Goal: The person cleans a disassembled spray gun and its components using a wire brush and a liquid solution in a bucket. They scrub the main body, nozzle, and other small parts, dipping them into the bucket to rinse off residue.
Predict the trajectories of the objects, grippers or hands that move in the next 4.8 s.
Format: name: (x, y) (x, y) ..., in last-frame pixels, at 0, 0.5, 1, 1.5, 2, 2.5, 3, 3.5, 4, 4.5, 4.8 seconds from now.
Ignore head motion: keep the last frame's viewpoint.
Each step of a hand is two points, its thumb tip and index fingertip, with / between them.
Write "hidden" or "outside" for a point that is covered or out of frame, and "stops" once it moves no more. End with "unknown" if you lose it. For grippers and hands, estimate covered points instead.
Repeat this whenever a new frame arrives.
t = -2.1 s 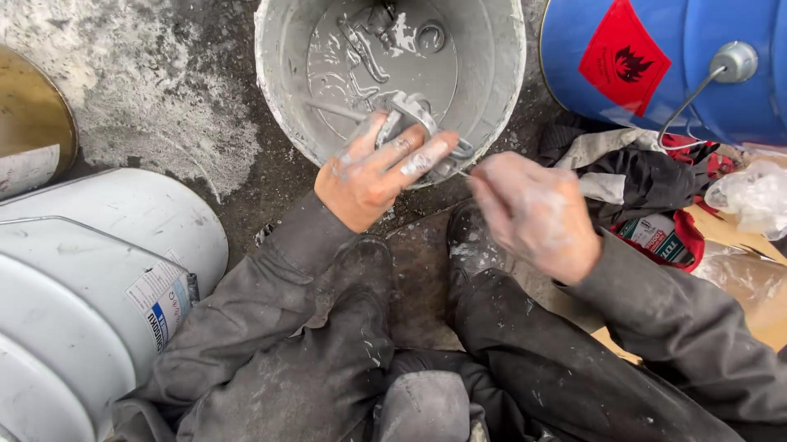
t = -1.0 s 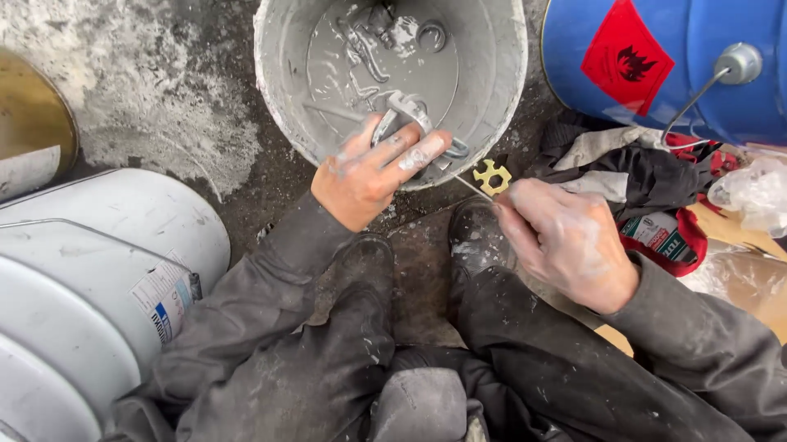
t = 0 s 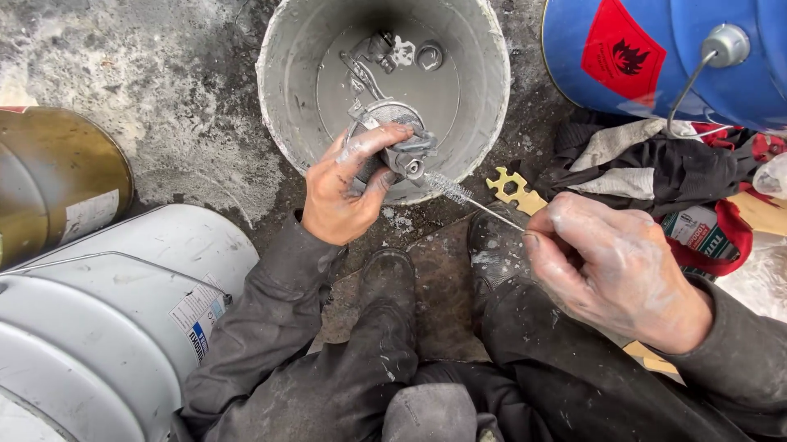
metal spray gun cup lid with siphon tube: (393, 129) (390, 130) (395, 137) (384, 132) (374, 156) (374, 148) (374, 136) (373, 137) (373, 135) (287, 97) (288, 85)
thin wire bottle brush: (477, 205) (458, 192) (444, 184) (449, 184) (423, 200) (428, 185) (431, 155) (434, 154) (515, 137) (475, 118) (449, 105)
left hand: (385, 178)/(401, 136) (398, 174)/(424, 147) (401, 169)/(435, 144) (384, 163)/(419, 138) (399, 185)/(411, 167) (385, 172)/(393, 144) (393, 171)/(394, 141) (396, 170)/(393, 140) (387, 171)/(383, 136) (313, 113)/(257, 85) (315, 109)/(274, 73)
right hand: (539, 239)/(539, 241) (488, 210)/(493, 214) (465, 187)/(473, 193) (474, 194)/(479, 199) (440, 197)/(441, 210) (440, 177)/(439, 180) (452, 150)/(457, 167) (468, 135)/(470, 153) (599, 114)/(595, 140) (406, 95)/(413, 93) (415, 100)/(423, 100)

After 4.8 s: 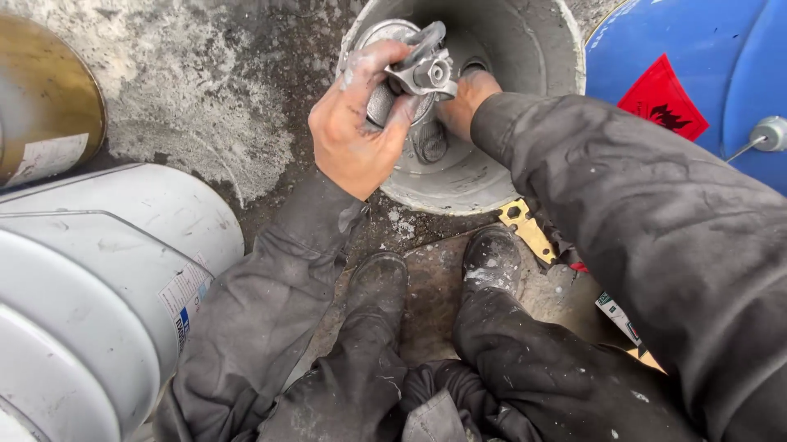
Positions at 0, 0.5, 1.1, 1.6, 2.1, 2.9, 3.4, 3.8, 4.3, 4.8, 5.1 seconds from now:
metal spray gun cup lid with siphon tube: (402, 71) (427, 87) (431, 106) (426, 110) (431, 120) (421, 124) (419, 130) (419, 124) (425, 119) (427, 144) (428, 126)
thin wire bottle brush: (579, 142) (552, 110) (502, 147) (495, 155) (488, 162) hidden hidden (474, 152) (476, 158) (479, 164) (479, 148)
left hand: (413, 103)/(402, 56) (419, 121)/(430, 69) (420, 150)/(454, 104) (419, 148)/(456, 113) (417, 158)/(460, 119) (433, 155)/(452, 118) (435, 155)/(452, 117) (434, 154)/(453, 118) (439, 155)/(454, 117) (430, 149)/(406, 116) (425, 157)/(406, 92)
right hand: (449, 109)/(454, 110) (589, 127)/(595, 127) (551, 153)/(555, 157) (501, 146)/(512, 156) (510, 164)/(519, 165) (488, 138)/(516, 178) (482, 137)/(509, 174) (482, 139)/(507, 177) (492, 136)/(512, 174) (500, 141)/(529, 186) (489, 141)/(521, 184)

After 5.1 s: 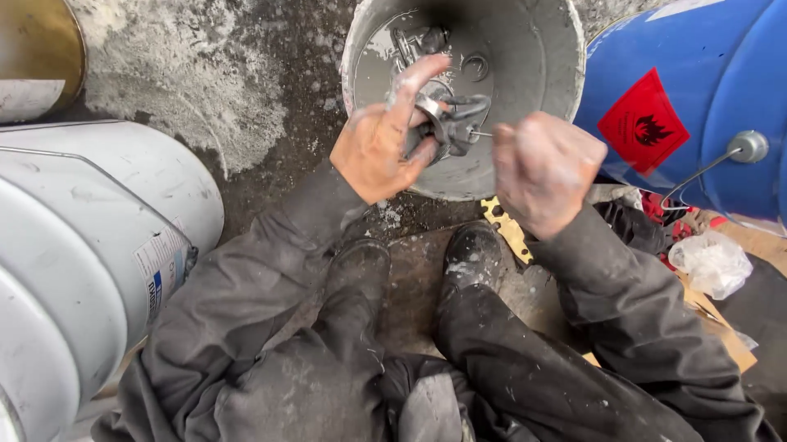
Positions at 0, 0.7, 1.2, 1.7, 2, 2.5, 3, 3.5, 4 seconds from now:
metal spray gun cup lid with siphon tube: (434, 110) (438, 121) (437, 107) (425, 94) (433, 89) (432, 90) (425, 97) (433, 105) (434, 112)
thin wire bottle brush: (482, 134) (524, 140) (555, 145) (539, 148) (528, 150) (509, 154) (498, 163) (488, 156) (492, 166)
left hand: (426, 144)/(420, 72) (427, 147)/(439, 82) (425, 143)/(457, 106) (425, 137)/(411, 96) (435, 122)/(424, 93) (430, 135)/(450, 101) (427, 135)/(448, 111) (432, 146)/(457, 111) (434, 155)/(456, 114)
right hand: (492, 127)/(518, 171) (490, 130)/(524, 175) (635, 138)/(641, 180) (457, 84)/(465, 91) (495, 98)/(501, 108) (574, 191)/(572, 184) (559, 194)/(563, 200) (511, 179)/(512, 172) (520, 177)/(530, 169)

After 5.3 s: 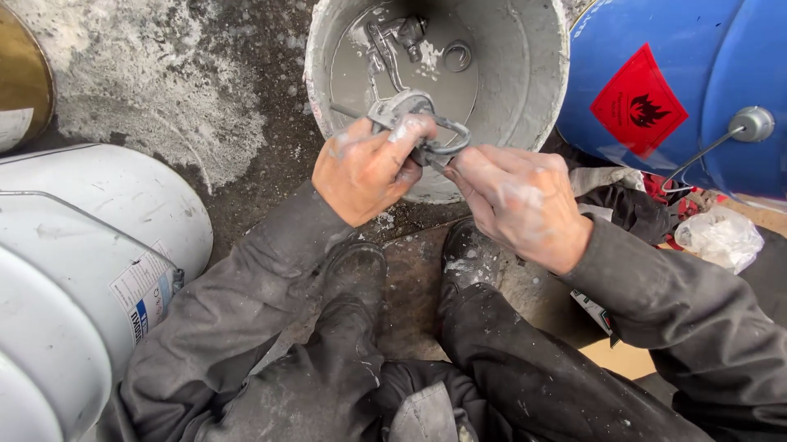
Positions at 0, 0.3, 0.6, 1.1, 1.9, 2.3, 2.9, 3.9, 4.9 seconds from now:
metal spray gun cup lid with siphon tube: (406, 118) (418, 119) (415, 114) (293, 16) (341, 25) outside outside outside (391, 63)
thin wire bottle brush: (440, 168) (484, 189) (527, 187) (567, 167) (519, 173) (517, 154) (484, 188) (491, 186) (536, 164)
left hand: (411, 159)/(431, 129) (411, 162)/(434, 127) (419, 139)/(416, 104) (241, 5)/outside (310, 7)/outside outside (144, 13)/outside outside (386, 97)/(327, 8)
right hand: (458, 168)/(476, 183) (528, 211)/(529, 227) (592, 219)/(598, 236) (637, 222)/(635, 232) (523, 182)/(523, 185) (561, 207)/(559, 215) (554, 247)/(558, 250) (553, 246)/(561, 248) (585, 224)/(585, 229)

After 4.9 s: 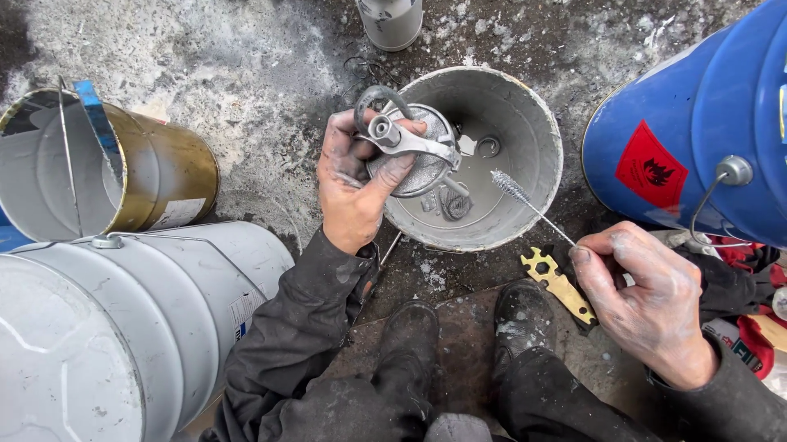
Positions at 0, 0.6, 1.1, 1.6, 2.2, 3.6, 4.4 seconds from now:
metal spray gun cup lid with siphon tube: (412, 147) (433, 166) (431, 169) (412, 160) (434, 164) (439, 176) (428, 172)
thin wire bottle brush: (534, 207) (528, 218) (529, 215) (553, 211) (537, 205) (499, 195) (501, 208)
left hand: (411, 165)/(377, 125) (437, 203)/(430, 179) (437, 202)/(421, 179) (396, 155)/(377, 123) (387, 161)/(424, 144) (403, 187)/(435, 167) (379, 170)/(419, 165)
right hand: (583, 252)/(584, 256) (590, 247)/(585, 239) (587, 238)/(584, 235) (612, 237)/(611, 238) (600, 236)/(598, 240) (541, 224)/(547, 234) (548, 233)/(545, 232)

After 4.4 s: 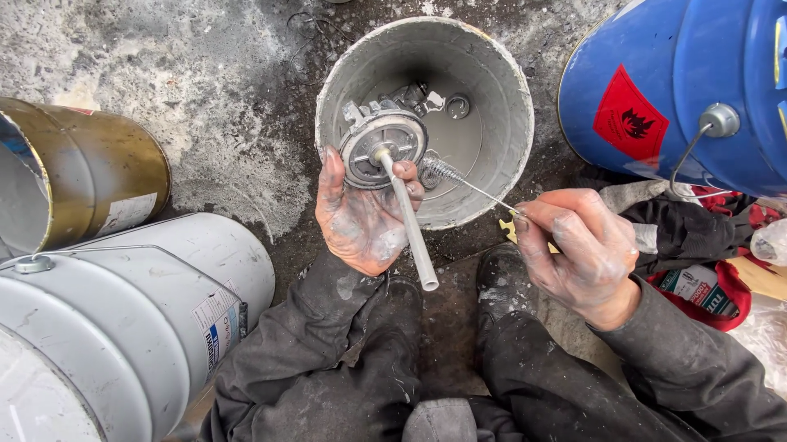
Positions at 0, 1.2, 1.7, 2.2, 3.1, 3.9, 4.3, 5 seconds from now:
metal spray gun cup lid with siphon tube: (384, 150) (408, 172) (430, 185) (445, 168) (446, 147) (457, 149) (424, 161) (424, 170)
thin wire bottle brush: (470, 185) (511, 152) (497, 143) (473, 157) (466, 145) (469, 158) (455, 184) (459, 220)
left hand: (326, 153)/(371, 143) (414, 209)/(369, 106) (416, 220)/(402, 189) (446, 215)/(459, 209) (453, 191)/(436, 174) (444, 193)/(431, 183) (415, 227)/(381, 163) (416, 235)/(390, 174)
right hand: (524, 210)/(520, 208) (560, 189)/(550, 192) (546, 190)/(542, 186) (521, 200)/(518, 190) (518, 180)/(511, 173) (519, 190)/(512, 180) (509, 216)/(503, 209) (506, 238)/(498, 220)

